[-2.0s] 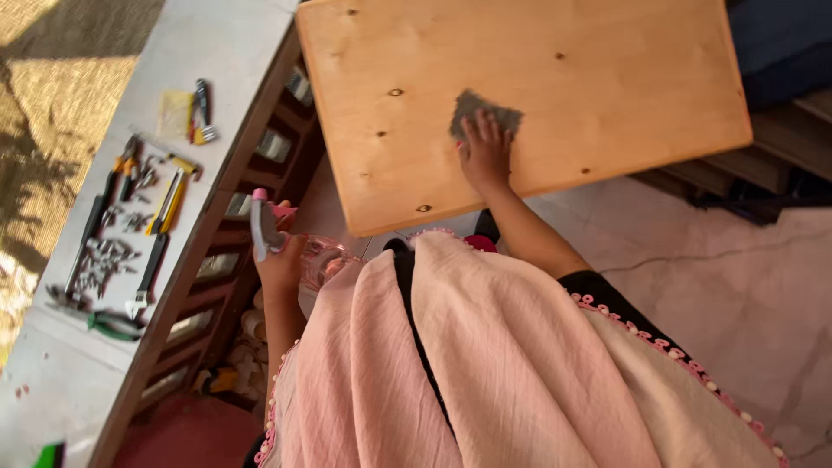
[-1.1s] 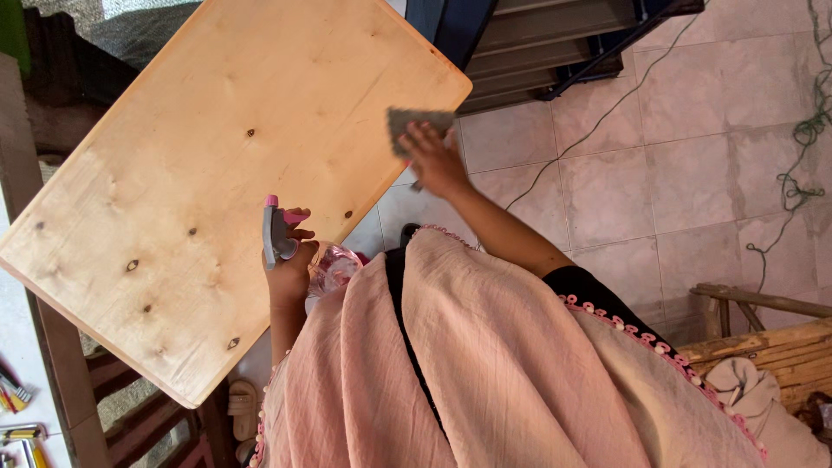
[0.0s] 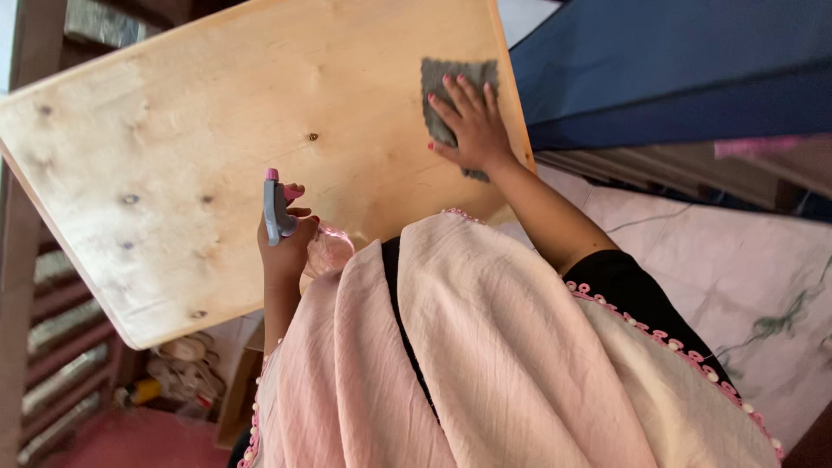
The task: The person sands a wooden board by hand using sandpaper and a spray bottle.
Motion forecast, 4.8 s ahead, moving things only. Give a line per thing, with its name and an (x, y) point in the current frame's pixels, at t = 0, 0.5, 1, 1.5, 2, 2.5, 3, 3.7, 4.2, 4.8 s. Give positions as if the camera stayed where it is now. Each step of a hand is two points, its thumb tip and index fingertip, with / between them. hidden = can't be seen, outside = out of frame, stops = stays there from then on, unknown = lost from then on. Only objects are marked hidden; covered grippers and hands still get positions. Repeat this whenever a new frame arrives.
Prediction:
gray sanding cloth: (459, 104) (432, 107) (407, 109) (347, 153) (392, 95) (451, 75) (310, 148) (332, 204) (275, 263) (113, 266)
pink spray bottle with gray trigger head: (303, 234) (288, 323) (295, 331) (273, 352) (270, 365) (264, 393) (283, 447) outside outside outside
left hand: (310, 223)/(294, 191) (297, 313)/(274, 288) (302, 316)/(274, 293) (282, 339)/(256, 319) (275, 350)/(247, 337) (266, 379)/(237, 375) (283, 438)/(255, 435) outside outside (141, 465)/(119, 466)

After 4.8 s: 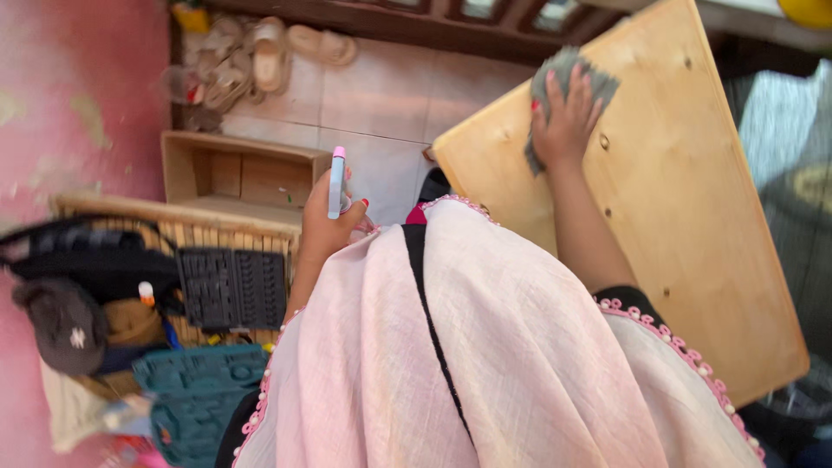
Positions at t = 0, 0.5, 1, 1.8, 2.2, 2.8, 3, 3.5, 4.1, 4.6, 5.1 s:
gray sanding cloth: (572, 94) (616, 104) (533, 187) (552, 208) (563, 207) (563, 206) (562, 204) (560, 203) (559, 202) (551, 211) (530, 209)
pink spray bottle with gray trigger head: (345, 205) (343, 93) (384, 75) (392, 81) (488, 178) (520, 175) (500, 125) (429, 86) (375, 129) (485, 164) outside
left hand: (361, 205)/(347, 174) (363, 100)/(360, 59) (396, 90)/(418, 60) (397, 100)/(420, 77) (491, 198)/(520, 193) (526, 186)/(554, 174) (509, 128)/(531, 113) (442, 83)/(453, 60) (387, 140)/(397, 124) (492, 182)/(525, 175) outside
right hand: (537, 112)/(553, 78) (585, 87)/(624, 74) (504, 181)/(532, 174) (527, 197)/(554, 195) (532, 195)/(561, 196) (533, 192)/(563, 192) (532, 190)/(562, 190) (529, 189)/(558, 189) (527, 190)/(557, 189) (521, 201)/(548, 198) (507, 192)/(527, 189)

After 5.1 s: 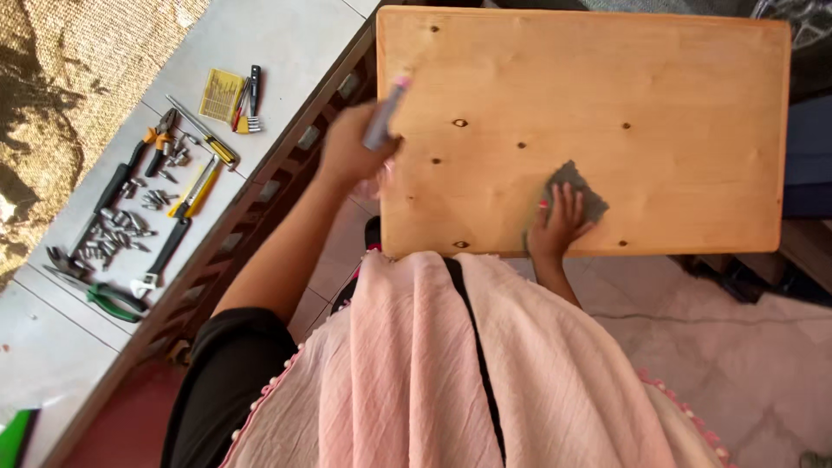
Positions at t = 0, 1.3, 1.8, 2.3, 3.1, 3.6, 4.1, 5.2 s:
gray sanding cloth: (571, 199) (498, 205) (484, 144) (452, 125) (505, 150) (436, 78) hidden (515, 140)
pink spray bottle with gray trigger head: (374, 146) (223, 37) hidden hidden hidden hidden hidden outside
left hand: (399, 141)/(393, 107) (272, 66)/(221, 63) (410, 202)/(397, 133) (423, 199)/(414, 137) (450, 212)/(412, 139) (439, 262)/(414, 206) (434, 255)/(389, 194) (440, 153)/(400, 114)
right hand: (540, 206)/(551, 188) (476, 217)/(483, 200) (459, 177)/(463, 147) (434, 175)/(430, 143) (492, 196)/(484, 167) (434, 126)/(419, 96) unknown

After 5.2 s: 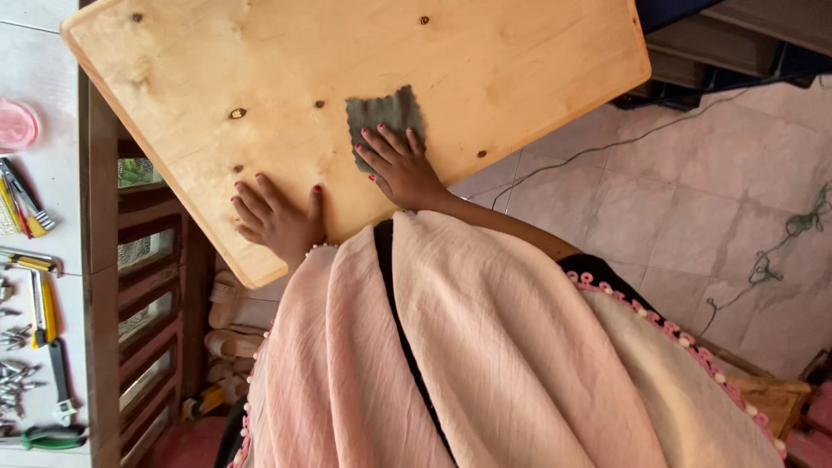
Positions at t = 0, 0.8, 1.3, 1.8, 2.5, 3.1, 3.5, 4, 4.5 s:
gray sanding cloth: (385, 126) (451, 102) (525, 92) (527, 77) (544, 145) (566, 184) (527, 133) (510, 77) (541, 93)
light wooden board-top table: (364, 72) (364, 72) (324, 38) (299, 9) (334, 39) (376, 48) (330, 9) (358, 3) outside
left hand: (319, 181)/(257, 168) (311, 163)/(251, 145) (258, 158)/(194, 148) (181, 203)/(195, 205) (181, 212)/(198, 216) (211, 202)/(217, 203) (166, 143)/(175, 158) (156, 108)/(92, 111) (331, 67)/(286, 17)
right hand: (377, 164)/(365, 132) (444, 131)/(448, 108) (576, 89)/(563, 81) (578, 63)/(563, 64) (586, 140)/(575, 135) (603, 187)/(594, 186) (570, 137)/(561, 125) (547, 73)/(537, 66) (577, 99)/(568, 89)

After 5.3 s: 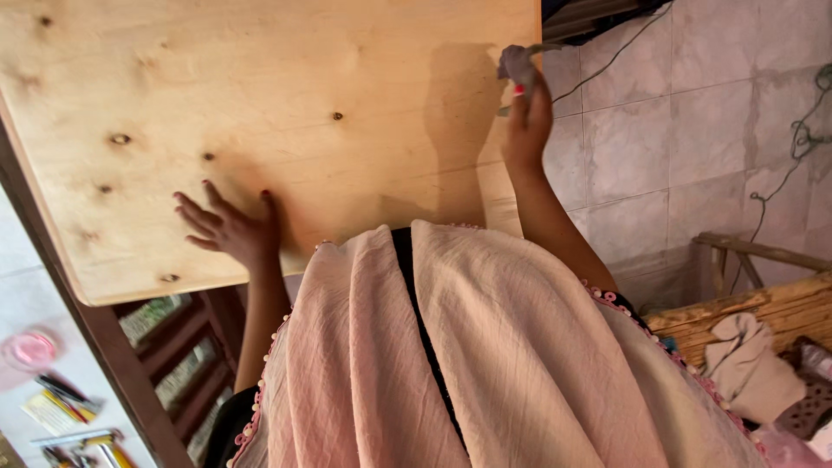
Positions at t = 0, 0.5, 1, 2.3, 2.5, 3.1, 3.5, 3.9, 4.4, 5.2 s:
gray sanding cloth: (520, 68) (443, 49) (433, 36) (464, 79) (472, 88) (469, 118) (279, 139) (327, 99) (175, 38) (121, 124)
left hand: (264, 191)/(202, 181) (321, 208)/(263, 200) (316, 203)/(258, 195) (255, 227)/(210, 218) (212, 226)/(164, 218) (161, 217)/(99, 203) (151, 216)/(91, 205) (148, 221)/(90, 210) (144, 226)/(86, 212) (147, 234)/(93, 221)
right hand: (515, 93)/(514, 70) (429, 103)/(427, 60) (418, 94)/(415, 51) (453, 120)/(462, 89) (431, 119)/(444, 88) (444, 149)/(456, 123) (298, 179)/(282, 150) (306, 137)/(309, 105) (192, 78)/(173, 47) (161, 159)/(130, 137)

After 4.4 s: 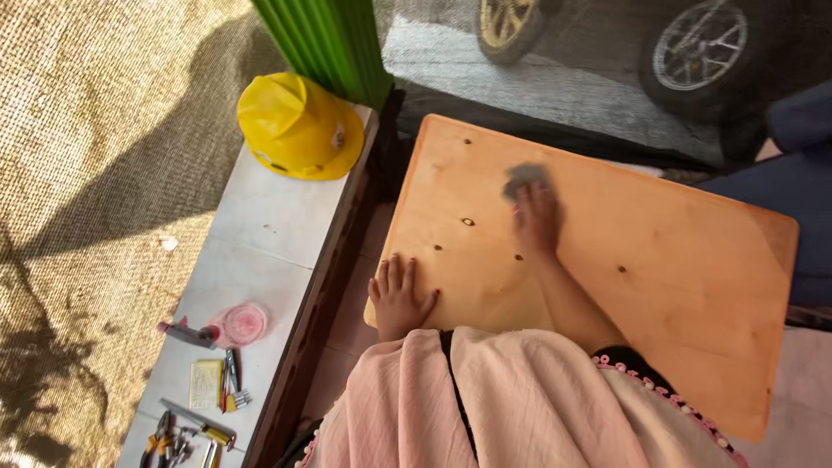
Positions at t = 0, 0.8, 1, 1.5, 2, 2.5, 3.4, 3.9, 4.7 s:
gray sanding cloth: (528, 186) (464, 216) (567, 210) (514, 265) (565, 277) (594, 305) (792, 324) (798, 233) (796, 278)
left hand: (437, 290)/(410, 258) (438, 298)/(411, 267) (442, 296)/(415, 265) (467, 296)/(439, 266) (472, 302)/(440, 271) (471, 290)/(442, 260) (638, 305)/(611, 271) (641, 316)/(616, 283) (641, 306)/(617, 272)
right hand: (515, 210)/(521, 189) (468, 249)/(462, 226) (545, 239)/(554, 216) (521, 299)/(517, 276) (545, 311)/(548, 289) (593, 338)/(594, 313) (755, 343)/(767, 318) (743, 243)/(766, 220) (755, 294)/(783, 274)

